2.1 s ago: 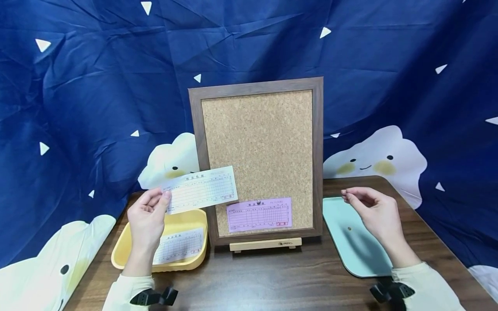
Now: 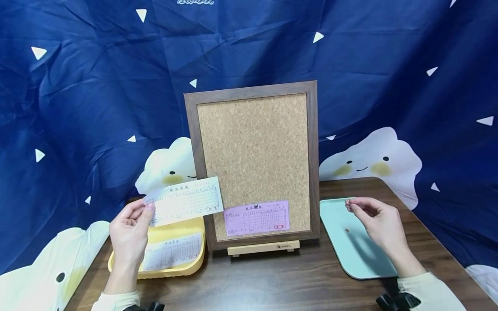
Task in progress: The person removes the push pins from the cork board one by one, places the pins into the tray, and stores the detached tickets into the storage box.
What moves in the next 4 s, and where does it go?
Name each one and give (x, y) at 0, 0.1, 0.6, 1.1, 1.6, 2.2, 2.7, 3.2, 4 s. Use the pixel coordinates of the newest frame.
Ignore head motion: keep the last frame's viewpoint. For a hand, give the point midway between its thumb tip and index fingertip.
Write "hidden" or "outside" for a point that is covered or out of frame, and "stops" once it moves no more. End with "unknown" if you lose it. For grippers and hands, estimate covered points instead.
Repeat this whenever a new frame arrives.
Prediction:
white paper ticket: (184, 201) (184, 202) (177, 206) (173, 209) (171, 211) (165, 214) (162, 218) (160, 225) (162, 236)
small dark push pin: (347, 205) (347, 205) (349, 208) (351, 210) (353, 213) (355, 216) (357, 217) (358, 222) (357, 229)
left hand: (157, 202) (156, 204) (151, 208) (147, 211) (145, 213) (139, 216) (136, 221) (134, 226) (140, 231)
right hand: (355, 203) (356, 204) (358, 207) (360, 208) (360, 211) (363, 213) (364, 215) (365, 219) (363, 225)

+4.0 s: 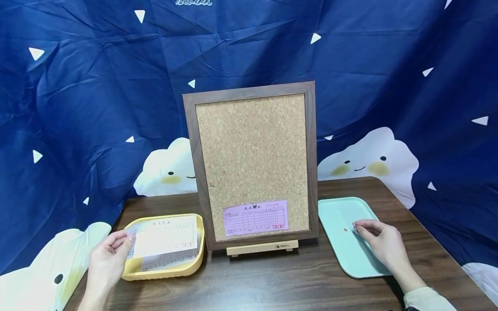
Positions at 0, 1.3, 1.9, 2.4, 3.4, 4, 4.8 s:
white paper ticket: (161, 237) (162, 247) (169, 256) stops
left hand: (138, 232) (145, 236) (146, 234) (150, 230) (163, 215) (167, 213) (170, 211)
right hand: (361, 224) (363, 228) (364, 228) (364, 220) (356, 207) (350, 206) (341, 202)

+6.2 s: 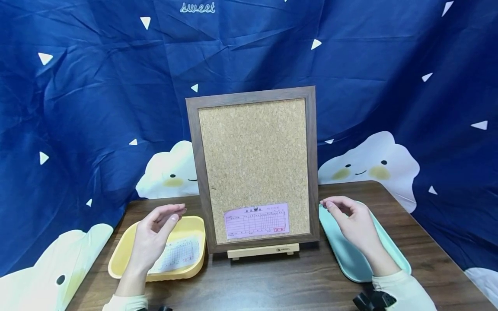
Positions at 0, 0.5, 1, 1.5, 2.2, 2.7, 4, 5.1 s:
left hand: (184, 211) (188, 211) (193, 211) (198, 211) (206, 211) (208, 211) (221, 213) (231, 216)
right hand: (331, 202) (330, 202) (324, 201) (318, 200) (309, 200) (302, 202) (284, 207) (273, 210)

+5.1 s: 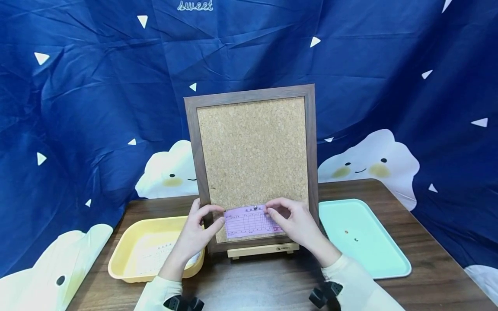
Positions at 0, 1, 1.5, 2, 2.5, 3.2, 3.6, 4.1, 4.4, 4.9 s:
right hand: (273, 209) (265, 212) (264, 212) (261, 209) (262, 209) (263, 210) (263, 210) (263, 210) (263, 211) (265, 214)

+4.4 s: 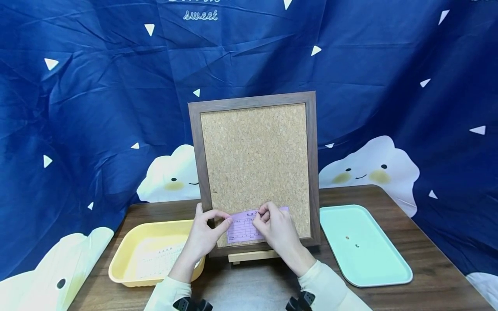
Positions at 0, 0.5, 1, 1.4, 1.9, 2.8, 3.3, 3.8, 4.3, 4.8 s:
pink paper ticket: (253, 225) (254, 226) (255, 225) (256, 225) (251, 223) (241, 219) (235, 217) (232, 219) (232, 218) (226, 221)
small dark push pin: (258, 213) (259, 216) (260, 216) (261, 216) (263, 218) (269, 217) (276, 216) (286, 217) (293, 216) (305, 213)
left hand: (237, 220) (237, 220) (236, 220) (237, 219) (230, 217) (219, 212) (212, 211) (211, 212) (210, 211) (203, 210)
right hand: (264, 215) (266, 218) (267, 218) (268, 218) (270, 221) (276, 218) (284, 216) (293, 216) (301, 216) (314, 214)

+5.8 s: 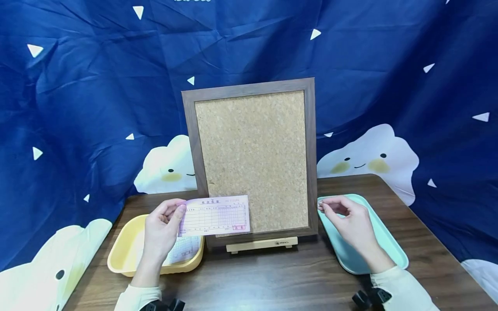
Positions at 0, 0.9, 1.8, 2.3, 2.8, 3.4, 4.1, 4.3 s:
pink paper ticket: (213, 216) (202, 216) (185, 221) (173, 228) (159, 235) (157, 240) (158, 246) (160, 246)
small dark push pin: (320, 204) (343, 208) (348, 210) (351, 209) (354, 212) (357, 217) (357, 225) (357, 227)
left hand: (191, 204) (180, 203) (161, 211) (150, 215) (139, 222) (139, 227) (140, 231) (141, 232)
right hand: (329, 205) (351, 207) (356, 210) (359, 209) (362, 212) (364, 216) (363, 223) (365, 225)

